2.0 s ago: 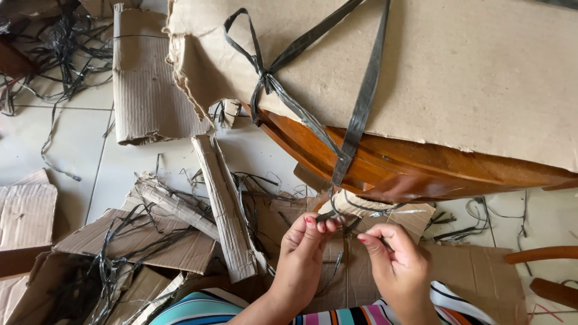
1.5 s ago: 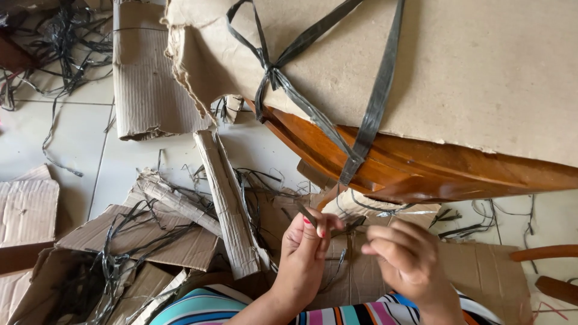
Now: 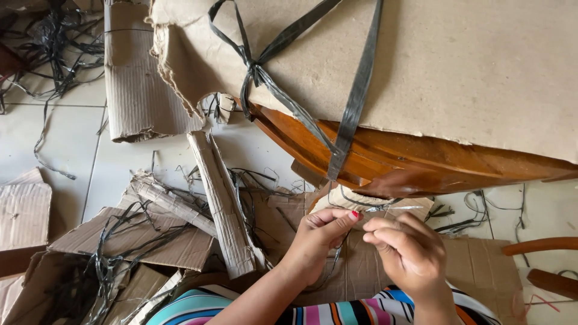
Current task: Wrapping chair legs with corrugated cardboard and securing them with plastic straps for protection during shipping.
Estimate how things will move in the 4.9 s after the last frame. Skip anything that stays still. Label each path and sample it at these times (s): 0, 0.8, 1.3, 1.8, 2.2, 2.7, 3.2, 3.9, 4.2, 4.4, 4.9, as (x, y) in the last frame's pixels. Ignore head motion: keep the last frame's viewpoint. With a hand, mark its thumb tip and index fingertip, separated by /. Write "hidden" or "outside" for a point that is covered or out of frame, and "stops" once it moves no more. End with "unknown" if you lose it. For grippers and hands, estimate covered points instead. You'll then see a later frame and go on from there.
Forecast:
dark plastic strap: (356, 219) (356, 226) (352, 225) (363, 221) (365, 216) (361, 215) (360, 217) (348, 216) (339, 209) stops
dark plastic strap: (334, 262) (334, 262) (334, 262) (334, 262) (334, 262) (334, 262) (334, 262) (334, 262) (334, 262) (334, 262) (323, 265)
left hand: (356, 215)/(356, 218) (351, 215)/(355, 219) (350, 215)/(351, 222) (352, 222)/(356, 217) (350, 217)/(354, 228) (346, 223)/(354, 215) (356, 219)/(356, 221) (327, 218)/(333, 222) (309, 207)/(311, 210) (294, 226)/(292, 216) (283, 234)/(284, 227)
right hand: (371, 230)/(376, 233) (367, 224)/(372, 219) (358, 234)/(353, 233) (358, 221)/(363, 216) (361, 219)/(362, 211) (360, 220)/(362, 214) (366, 225)/(365, 217) (377, 215)/(385, 209) (376, 221)/(378, 214) (367, 240)/(363, 240) (332, 280)/(329, 279)

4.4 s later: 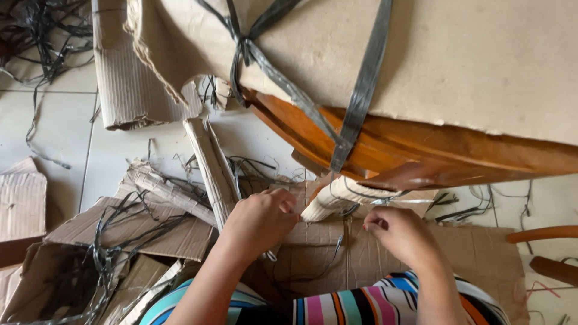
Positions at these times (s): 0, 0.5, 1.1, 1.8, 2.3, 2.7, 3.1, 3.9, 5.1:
dark plastic strap: (332, 260) (327, 257) (325, 250) (328, 242) (390, 201) (347, 215) (321, 214) (324, 225) (304, 221)
left hand: (294, 216)/(292, 206) (283, 223)/(284, 216) (324, 257)/(330, 257) (308, 231)/(311, 228) (306, 185)/(313, 153) (311, 188)/(318, 184) (312, 229)/(307, 231) (323, 222)/(336, 217) (321, 224)/(323, 222)
right hand: (369, 229)/(365, 229) (333, 268)/(330, 267) (341, 256)/(346, 258) (357, 241)/(352, 233) (387, 193)/(383, 190) (358, 187)/(356, 192) (346, 217)/(347, 219) (328, 234)/(331, 231) (329, 229)/(324, 226)

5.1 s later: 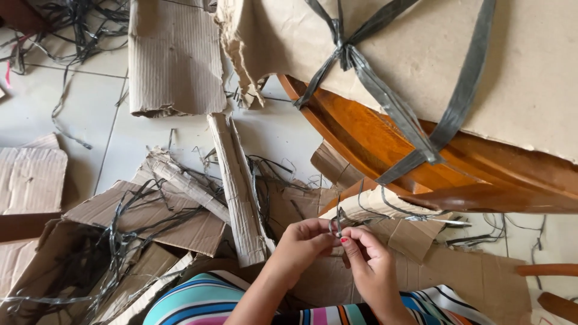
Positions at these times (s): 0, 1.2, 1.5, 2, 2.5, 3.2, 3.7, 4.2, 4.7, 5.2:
dark plastic strap: (338, 227) (341, 210) (344, 216) (340, 223) (335, 225) (332, 225) (333, 224) (336, 218) (336, 213) (336, 213)
left hand: (337, 233)/(340, 231) (314, 158)/(315, 175) (337, 210)/(333, 209) (337, 213)/(333, 214) (335, 222)/(335, 215) (333, 223)/(336, 214) (332, 224)/(335, 216) (335, 213)/(334, 216) (333, 214)/(334, 215) (329, 216)/(332, 215)
right hand: (346, 239)/(340, 236) (364, 235)/(361, 244) (353, 243)/(352, 249) (328, 256)/(326, 252) (310, 248)/(307, 245) (330, 233)/(328, 223) (338, 228)/(333, 225) (336, 225)/(337, 216) (336, 224)/(338, 215) (340, 222)/(342, 224)

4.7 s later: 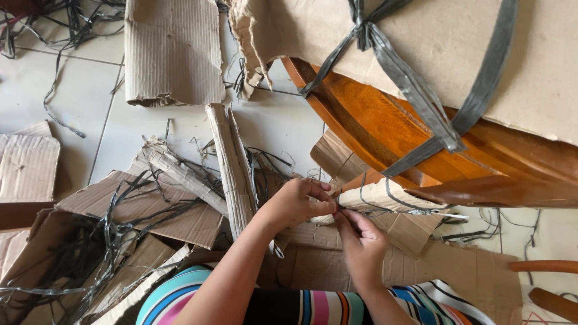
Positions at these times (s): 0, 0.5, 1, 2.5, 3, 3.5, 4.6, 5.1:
dark plastic strap: hidden hidden hidden hidden hidden (251, 189) (301, 216) (309, 230)
left hand: (334, 208)/(334, 209) (329, 210)/(333, 209) (328, 212)/(331, 214) (334, 196)/(331, 189) (266, 181)/(279, 183) (223, 190)/(252, 180) (279, 190)/(287, 205) (296, 210)/(301, 224)
right hand: (336, 218)/(339, 209) (340, 216)/(342, 218) (341, 214)/(345, 222) (341, 231)/(340, 242) (309, 253)/(307, 250) (274, 215)/(272, 207) (323, 240)/(322, 226) (305, 254)/(311, 223)

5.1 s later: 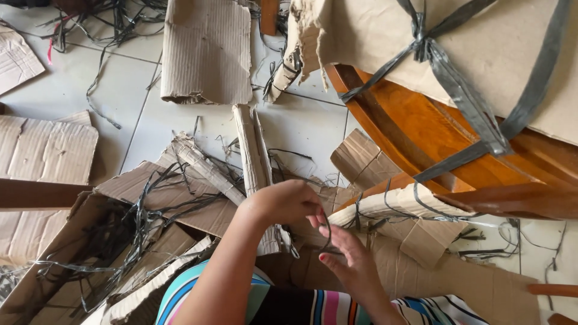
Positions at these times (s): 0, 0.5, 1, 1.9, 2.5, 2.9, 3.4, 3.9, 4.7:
dark plastic strap: (327, 231) (354, 234) (442, 220) (351, 225) (336, 237) (339, 226) (334, 223) (334, 222) (333, 227)
left hand: (317, 210)/(321, 225) (327, 231)/(328, 245) (334, 199)/(340, 170) (336, 234)/(336, 229) (339, 234)/(334, 229) (335, 232)/(337, 227) (332, 224)/(330, 227) (326, 224)/(335, 223) (330, 224)/(331, 224)
right hand: (322, 255)/(328, 225) (379, 248)/(376, 240) (444, 222)/(441, 220) (367, 226)/(368, 231) (329, 247)/(328, 241) (301, 282)/(301, 279) (341, 233)/(346, 219) (334, 229)/(339, 214) (337, 236)/(331, 227)

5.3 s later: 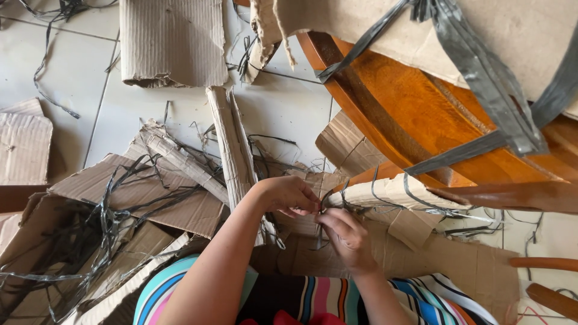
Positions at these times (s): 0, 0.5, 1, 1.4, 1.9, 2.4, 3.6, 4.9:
left hand: (313, 211)/(320, 211) (312, 215)/(319, 214) (318, 207)/(321, 200) (318, 199)/(321, 200) (314, 188)/(312, 200) (317, 176)/(319, 185) (325, 207)/(320, 210) (321, 214)/(326, 209)
right hand: (322, 223)/(318, 217) (325, 218)/(333, 220) (311, 224)/(324, 224) (326, 228)/(324, 209) (336, 234)/(336, 227) (335, 241)/(326, 233) (333, 229)/(331, 230) (307, 235)/(305, 229)

